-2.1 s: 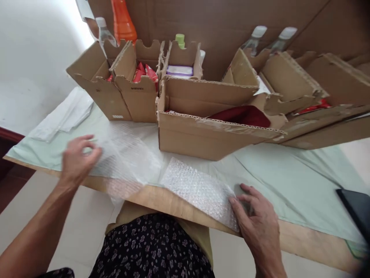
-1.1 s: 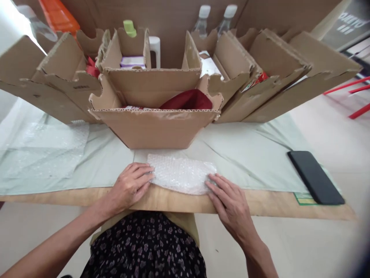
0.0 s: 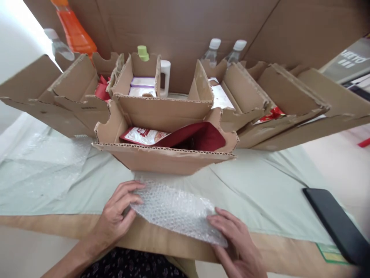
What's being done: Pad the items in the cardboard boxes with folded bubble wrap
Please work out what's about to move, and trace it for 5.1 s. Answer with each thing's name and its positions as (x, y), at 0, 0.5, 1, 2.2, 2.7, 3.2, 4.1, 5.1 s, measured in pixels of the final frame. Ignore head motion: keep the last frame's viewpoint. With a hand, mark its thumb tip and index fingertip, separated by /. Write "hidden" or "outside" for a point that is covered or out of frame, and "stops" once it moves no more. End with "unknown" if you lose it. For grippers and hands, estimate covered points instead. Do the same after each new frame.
bubble wrap sheet: (175, 211) (169, 237) (156, 219) (151, 212) (163, 254) (222, 134) (186, 94) (186, 94)
cardboard box with dark red pouch: (165, 141) (165, 141) (165, 141) (165, 141) (165, 141) (175, 141) (177, 144) (135, 150)
left hand: (131, 201)/(142, 205) (134, 190)/(147, 185) (132, 244)/(140, 225) (123, 242)/(126, 222) (150, 264)/(160, 266) (123, 153)/(131, 147) unknown
right hand: (217, 234)/(209, 224) outside (158, 249)/(154, 239) (154, 230)/(148, 223) (160, 270)/(154, 258) (223, 129)/(220, 128) unknown

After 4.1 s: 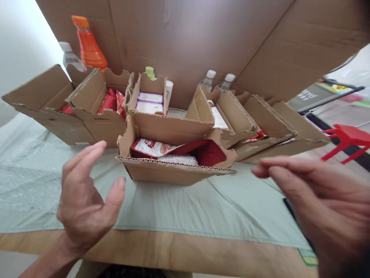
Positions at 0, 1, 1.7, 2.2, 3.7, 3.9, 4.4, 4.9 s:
cardboard box with dark red pouch: (173, 154) (136, 158) (160, 163) (167, 161) (180, 125) (185, 99) stops
cardboard box with purple-white packs: (149, 96) (149, 96) (149, 96) (149, 96) (149, 96) (149, 96) (149, 96) (137, 117)

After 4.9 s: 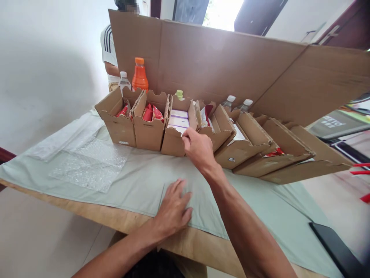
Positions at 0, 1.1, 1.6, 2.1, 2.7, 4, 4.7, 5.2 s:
bubble wrap sheet: (92, 164) (92, 164) (92, 164) (124, 179) (206, 256) (190, 227) (185, 221) (189, 227)
cardboard box with purple-white packs: (178, 127) (220, 165) stops
left hand: (187, 208)/(191, 196) (183, 179)/(181, 160) (118, 191)/(121, 181) (123, 204)/(132, 202) (142, 232)/(147, 232) (153, 233)/(160, 236) (167, 224)/(173, 225) (173, 229)/(179, 231)
right hand: (185, 138)/(181, 139) (231, 196)/(232, 188) unknown

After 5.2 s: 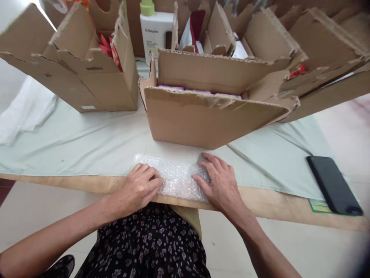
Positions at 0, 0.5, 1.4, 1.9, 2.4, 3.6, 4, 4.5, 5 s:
bubble wrap sheet: (175, 179) (181, 184) (204, 170) (201, 95) (152, 34) stops
cardboard box with purple-white packs: (211, 104) (211, 104) (211, 104) (211, 104) (211, 104) (128, 108) (129, 123) (119, 110) (136, 103)
left hand: (156, 184)/(163, 184) (148, 170)/(151, 172) (136, 160)/(148, 166) (169, 75)/(158, 80) (170, 61)/(161, 75) (108, 144)/(58, 109) (160, 191)/(108, 157) (176, 199)/(130, 162) unknown
right hand: (197, 170)/(198, 165) (220, 183)/(222, 177) (266, 191)/(253, 191) (254, 92)/(247, 97) outside/(313, 62) (205, 102)/(198, 74) (188, 78)/(184, 63) (168, 70)/(174, 47) (184, 82)/(173, 70)

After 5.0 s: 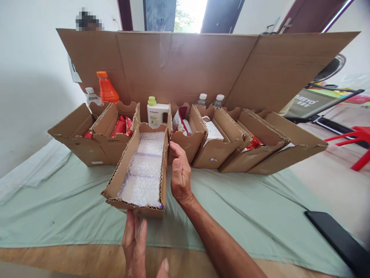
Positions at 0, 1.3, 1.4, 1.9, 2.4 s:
cardboard box with purple-white packs: (142, 174) (152, 133) (148, 129) stops
cardboard box with red snack packets: (117, 131) (117, 131) (117, 131) (114, 133) (145, 202)
right hand: (176, 159)/(168, 146) (169, 163)/(165, 172) (168, 164)/(165, 172) (123, 140)/(120, 141) (196, 208)/(194, 189)

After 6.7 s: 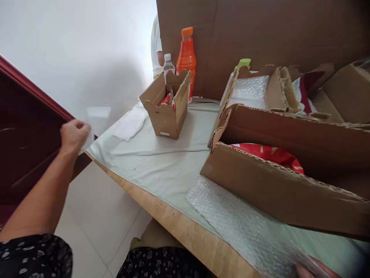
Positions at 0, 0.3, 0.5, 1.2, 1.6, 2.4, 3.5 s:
bubble wrap sheet: hidden (238, 229) (250, 236) (258, 264) outside (255, 261) (249, 265)
bubble wrap sheet: (95, 124) (119, 128) (135, 131) stops

